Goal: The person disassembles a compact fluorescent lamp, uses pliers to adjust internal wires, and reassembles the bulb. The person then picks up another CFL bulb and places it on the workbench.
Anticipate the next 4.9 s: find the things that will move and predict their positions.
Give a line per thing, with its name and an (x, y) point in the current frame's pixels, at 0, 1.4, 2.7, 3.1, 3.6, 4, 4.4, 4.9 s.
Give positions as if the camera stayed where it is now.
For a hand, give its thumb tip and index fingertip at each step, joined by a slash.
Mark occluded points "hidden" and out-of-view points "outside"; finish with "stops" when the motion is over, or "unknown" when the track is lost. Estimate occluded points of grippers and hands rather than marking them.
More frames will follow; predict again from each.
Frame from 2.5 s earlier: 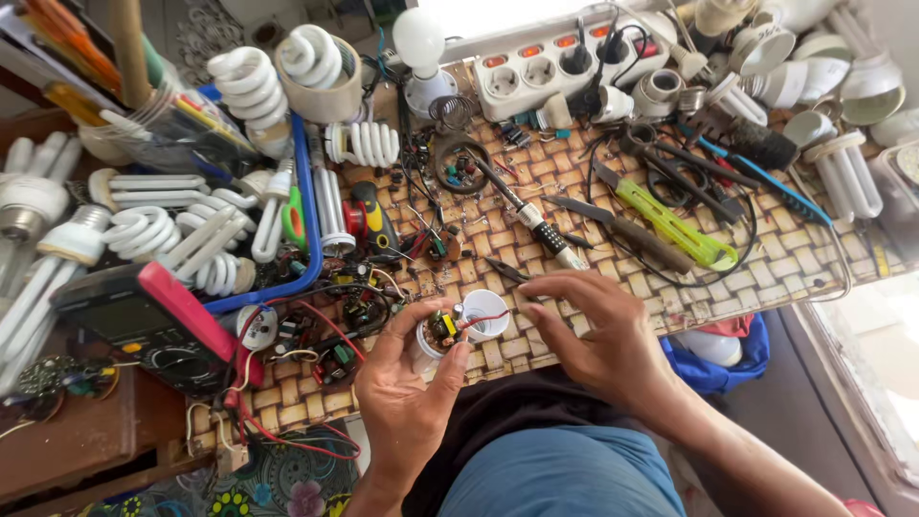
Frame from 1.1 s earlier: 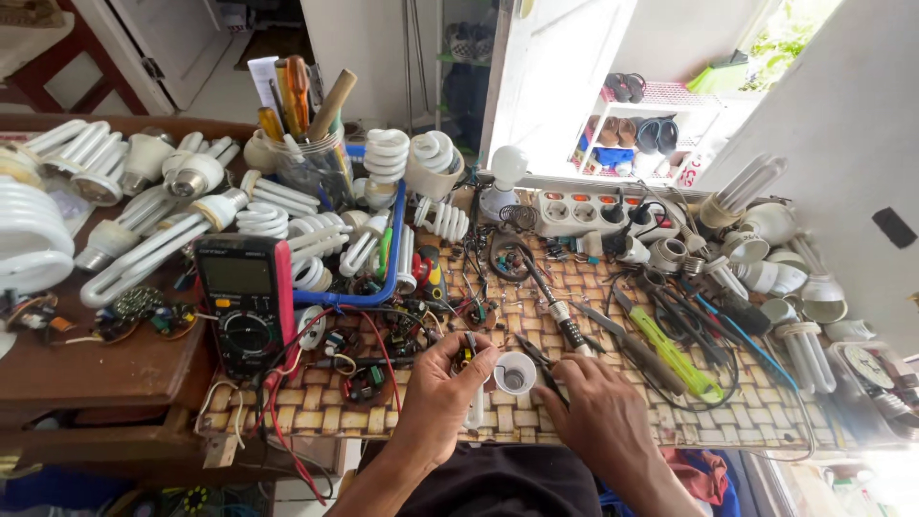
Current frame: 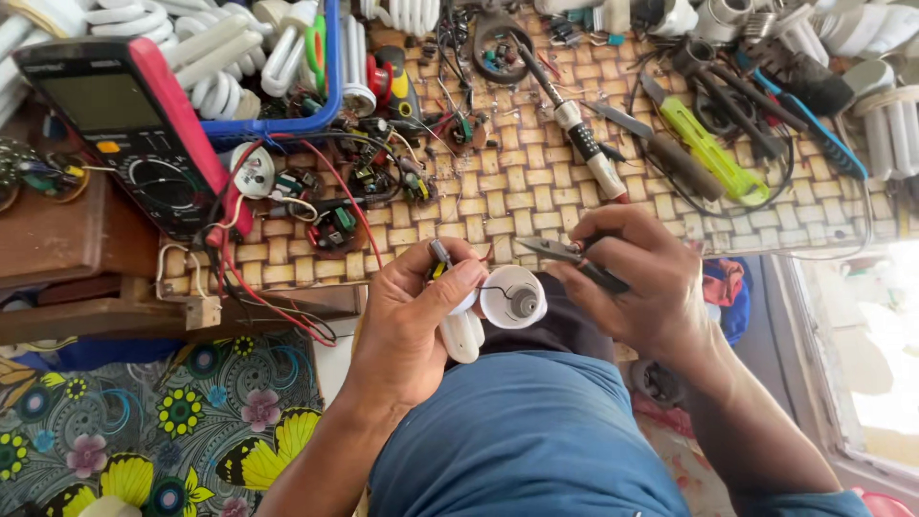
opened white CFL bulb with wired screw base: (474, 302) (483, 319) (448, 303) (447, 292) (479, 269) (485, 252) (489, 241) (500, 246)
black-handled needle-nose pliers: (577, 260) (574, 272) (674, 168) (569, 197) stops
left hand: (482, 262)/(476, 258) (489, 287)/(483, 286) (451, 274)/(447, 281) (437, 284)/(439, 260) (490, 304)/(460, 254) (514, 285)/(469, 242) (523, 275)/(471, 234) (431, 190)/(486, 219)
right hand: (553, 266)/(582, 271) (554, 280)/(575, 276) (647, 156)/(618, 187) (528, 214)/(542, 198) (514, 244)/(514, 209) (508, 260)/(506, 178) (485, 287)/(521, 169) (507, 282)/(516, 173)

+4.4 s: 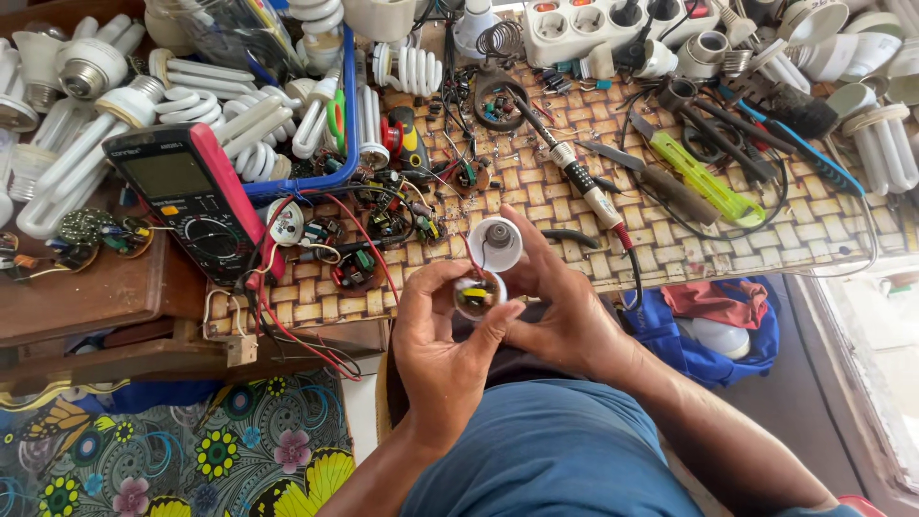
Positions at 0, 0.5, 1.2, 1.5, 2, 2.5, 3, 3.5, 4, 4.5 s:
opened white CFL bulb with wired screw base: (484, 276) (497, 280) (488, 292) (484, 280) (469, 271) (465, 269) (459, 270) (451, 276) (442, 271) (438, 280)
black-handled needle-nose pliers: (553, 236) (553, 236) (553, 236) (553, 236) (553, 236) (553, 236) (553, 236) (553, 236) (553, 236) (522, 242)
left hand: (515, 305)/(466, 271) (433, 234)/(484, 256) (454, 234)/(476, 244) (437, 233)/(456, 230) (421, 227)/(438, 199) (411, 228)/(432, 203) (408, 229)/(438, 205) (412, 238)/(463, 234) (416, 245)/(455, 233) (409, 250)/(441, 237)
right hand: (485, 318)/(510, 210) (505, 313)/(505, 214) (521, 314)/(495, 228) (505, 308)/(490, 238) (489, 332)/(482, 287) (477, 332)/(480, 292) (474, 337)/(484, 297) (458, 323)/(481, 290) (450, 337)/(473, 285) (531, 265)/(548, 249)

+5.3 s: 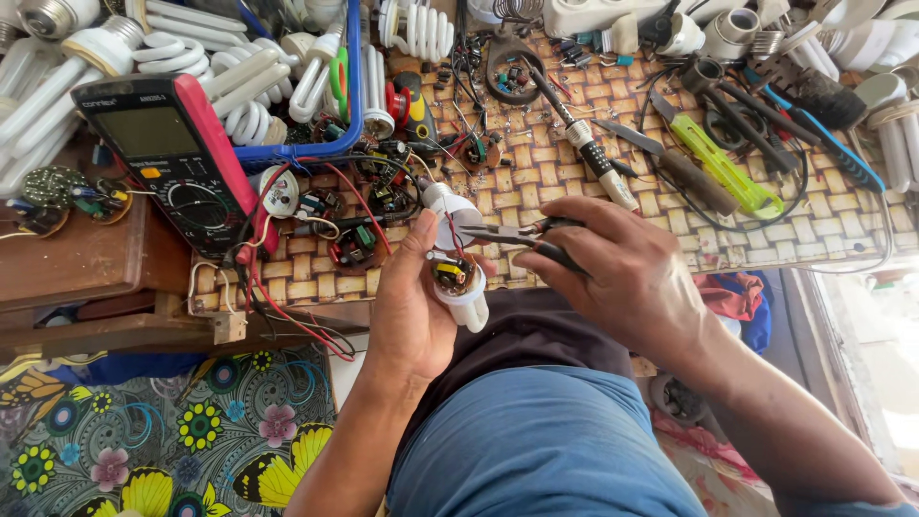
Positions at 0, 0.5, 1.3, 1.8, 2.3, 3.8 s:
black-handled needle-nose pliers: (528, 238) (518, 241) (524, 256) (530, 252) (523, 242) (507, 235)
right hand: (522, 253)/(541, 243) (510, 266)/(536, 244) (514, 268)/(562, 268) (518, 261)/(543, 266) (527, 246)/(548, 274) (509, 237)/(524, 272)

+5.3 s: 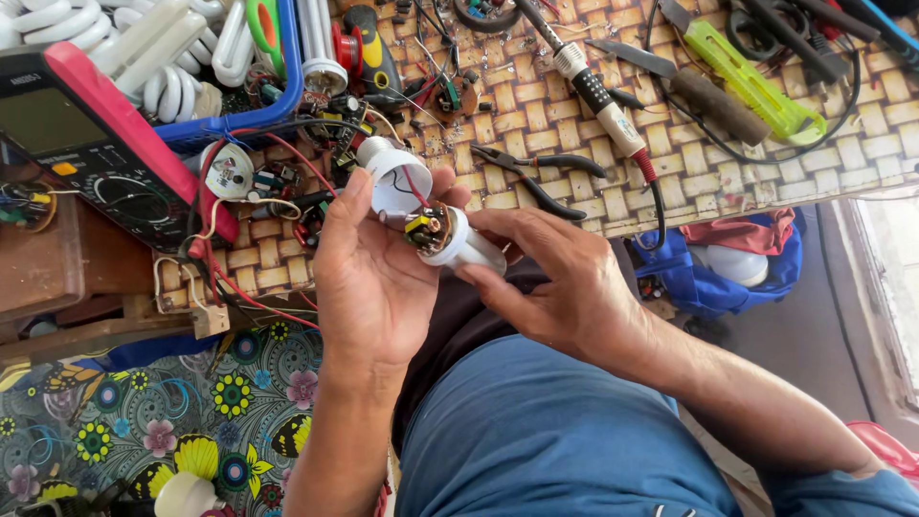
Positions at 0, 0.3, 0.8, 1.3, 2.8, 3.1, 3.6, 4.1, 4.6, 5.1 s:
black-handled needle-nose pliers: (531, 171) (531, 171) (531, 171) (531, 171) (531, 171) (531, 171) (529, 165) (495, 196) (473, 197) (470, 194)
left hand: (357, 178)/(403, 163) (357, 189)/(409, 169) (358, 194)/(415, 174) (358, 190)/(414, 174) (382, 171)/(418, 167) (373, 162)/(391, 154) (369, 161)/(397, 151) (385, 161)/(407, 155) (392, 165)/(409, 158) (392, 159)/(420, 154)
right hand: (467, 271)/(471, 221) (466, 283)/(474, 231) (463, 285)/(473, 232) (463, 282)/(475, 231) (462, 268)/(470, 221) (517, 216)/(552, 177) (541, 185)/(559, 175) (489, 217)/(548, 216) (461, 215)/(525, 218) (456, 211)/(522, 213)

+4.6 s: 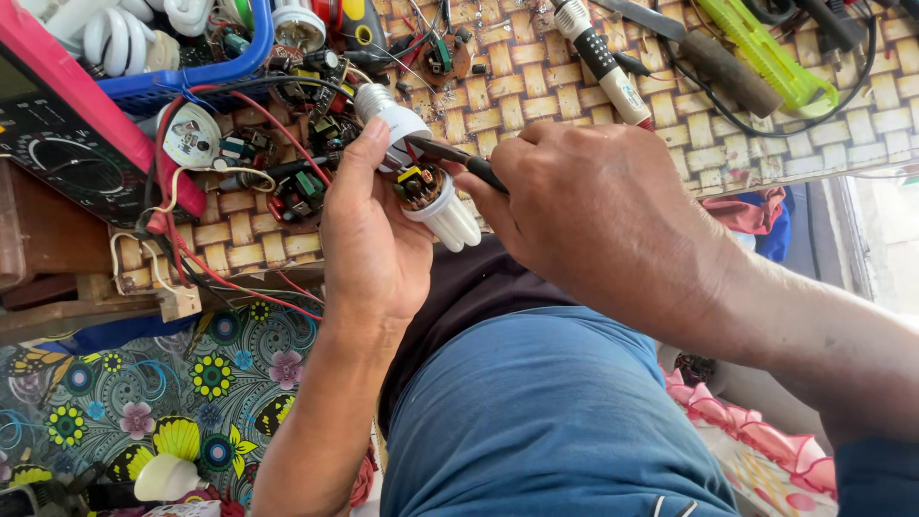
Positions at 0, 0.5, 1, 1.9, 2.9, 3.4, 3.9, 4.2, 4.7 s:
opened white CFL bulb with wired screw base: (415, 177) (424, 176) (429, 175) (427, 176) (423, 179) (433, 183) (438, 181) (439, 179) (448, 181)
black-handled needle-nose pliers: (471, 164) (475, 160) (477, 157) (477, 159) (483, 162) (491, 169) (499, 171) stops
left hand: (380, 127)/(399, 119) (380, 119)/(412, 115) (389, 120)/(422, 117) (387, 127)/(424, 128) (386, 127)/(417, 120) (393, 136)/(413, 112) (398, 137)/(415, 110) (397, 137)/(413, 105) (412, 137)/(418, 103)
right hand: (457, 184)/(527, 188) (452, 180)/(523, 184) (454, 172)/(523, 185) (451, 172)/(521, 182) (454, 175)/(520, 188) (466, 182)/(520, 185) (475, 180)/(508, 195) (476, 178)/(518, 193) (473, 182)/(520, 193)

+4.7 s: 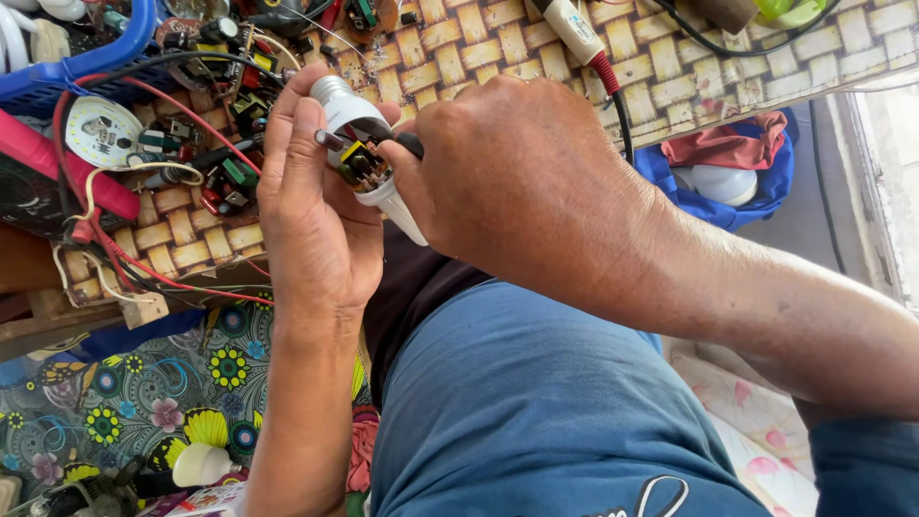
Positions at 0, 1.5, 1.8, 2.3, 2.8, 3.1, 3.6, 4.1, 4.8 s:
opened white CFL bulb with wired screw base: (363, 155) (362, 147) (364, 145) (363, 147) (360, 155) (365, 152) (362, 146) (356, 133) (361, 192)
black-handled needle-nose pliers: (399, 141) (426, 147) (430, 147) (453, 168) (462, 181) (460, 182) (440, 178) (428, 163) (533, 138)
left hand: (304, 111)/(317, 71) (289, 93)/(298, 57) (304, 92)/(303, 48) (322, 121)/(289, 51) (349, 145)/(298, 76) (346, 143)/(310, 79) (321, 116)/(311, 80) (301, 83)/(305, 57) (409, 179)/(346, 133)
right hand: (384, 154)/(445, 159) (401, 155)/(469, 176) (408, 158)/(466, 177) (417, 167)/(447, 181) (422, 172)/(457, 194) (423, 172)/(460, 193) (407, 173)/(453, 188) (389, 165)/(444, 190) (504, 148)/(538, 174)

